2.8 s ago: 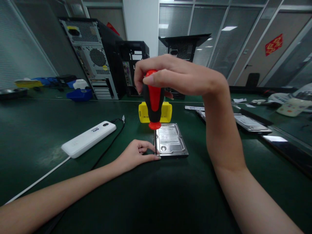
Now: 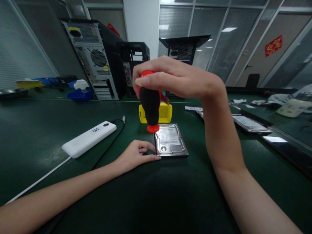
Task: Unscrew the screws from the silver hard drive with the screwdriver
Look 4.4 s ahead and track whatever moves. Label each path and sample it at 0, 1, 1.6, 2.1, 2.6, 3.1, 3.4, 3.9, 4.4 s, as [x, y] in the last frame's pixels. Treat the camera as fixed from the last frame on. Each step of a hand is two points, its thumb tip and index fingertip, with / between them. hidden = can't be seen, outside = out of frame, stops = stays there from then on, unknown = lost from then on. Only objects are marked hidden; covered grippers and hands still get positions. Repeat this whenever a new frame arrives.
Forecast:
red and black screwdriver: [152, 110] [153, 111] [180, 68] [188, 108] [181, 107] [156, 103] [154, 105] [151, 109] [150, 108]
right hand: [131, 66]/[146, 107] [133, 86]/[140, 100] [196, 16]/[186, 51] [181, 96]/[181, 98] unknown

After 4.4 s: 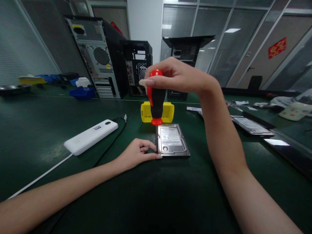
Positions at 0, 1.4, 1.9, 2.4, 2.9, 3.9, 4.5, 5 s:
red and black screwdriver: [156, 107] [159, 109] [159, 108] [157, 110] [156, 109] [151, 111] [151, 111] [149, 111]
right hand: [143, 83]/[150, 95] [152, 85]/[138, 93] [153, 75]/[157, 105] [153, 89]/[149, 100] [152, 87]/[150, 99] [140, 91]/[127, 92] [134, 99]/[132, 91] [131, 99]/[127, 95]

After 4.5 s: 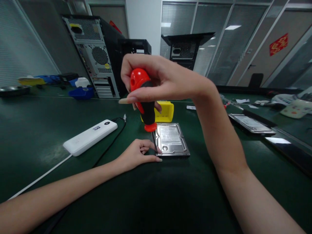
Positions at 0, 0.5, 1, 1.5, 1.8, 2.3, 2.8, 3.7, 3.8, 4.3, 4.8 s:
red and black screwdriver: [147, 110] [145, 111] [148, 111] [147, 112] [144, 112] [147, 111] [153, 110] [158, 111] [158, 112] [155, 111] [155, 110]
right hand: [129, 99]/[127, 91] [126, 99]/[123, 94] [129, 98]/[125, 95] [121, 89]/[126, 96] [109, 87]/[121, 96] [135, 77]/[125, 97] [142, 82]/[138, 99] [140, 81]/[144, 105] [141, 81]/[140, 103] [137, 83]/[138, 102] [141, 86]/[139, 98]

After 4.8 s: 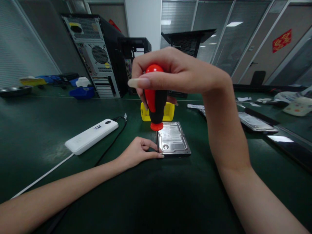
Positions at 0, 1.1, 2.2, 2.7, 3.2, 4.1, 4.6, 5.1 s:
red and black screwdriver: [156, 108] [157, 107] [157, 107] [157, 106] [159, 105] [158, 104] [158, 105] [163, 104]
right hand: [141, 83]/[140, 96] [144, 100]/[136, 99] [148, 96]/[135, 94] [147, 96]/[136, 93] [146, 96]/[142, 94] [143, 95]/[142, 89] [145, 96]/[143, 89] [151, 91]/[149, 87]

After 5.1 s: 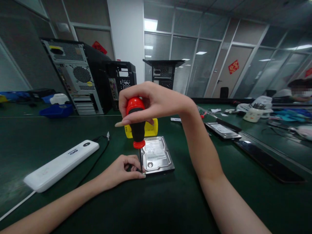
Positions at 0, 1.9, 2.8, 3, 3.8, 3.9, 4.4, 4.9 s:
red and black screwdriver: [137, 131] hidden [131, 135] stops

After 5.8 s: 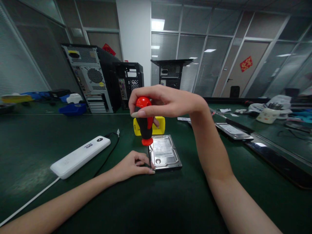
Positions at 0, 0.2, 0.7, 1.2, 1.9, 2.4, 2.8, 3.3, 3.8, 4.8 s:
right hand: [138, 116]/[132, 114] [134, 121]/[136, 113] [130, 115]/[131, 114] [135, 114]/[130, 116] [137, 115]/[124, 114] [133, 118]/[129, 115] [134, 118]/[127, 114] [136, 119]/[129, 116] [136, 119]/[128, 116] [131, 120]/[128, 117]

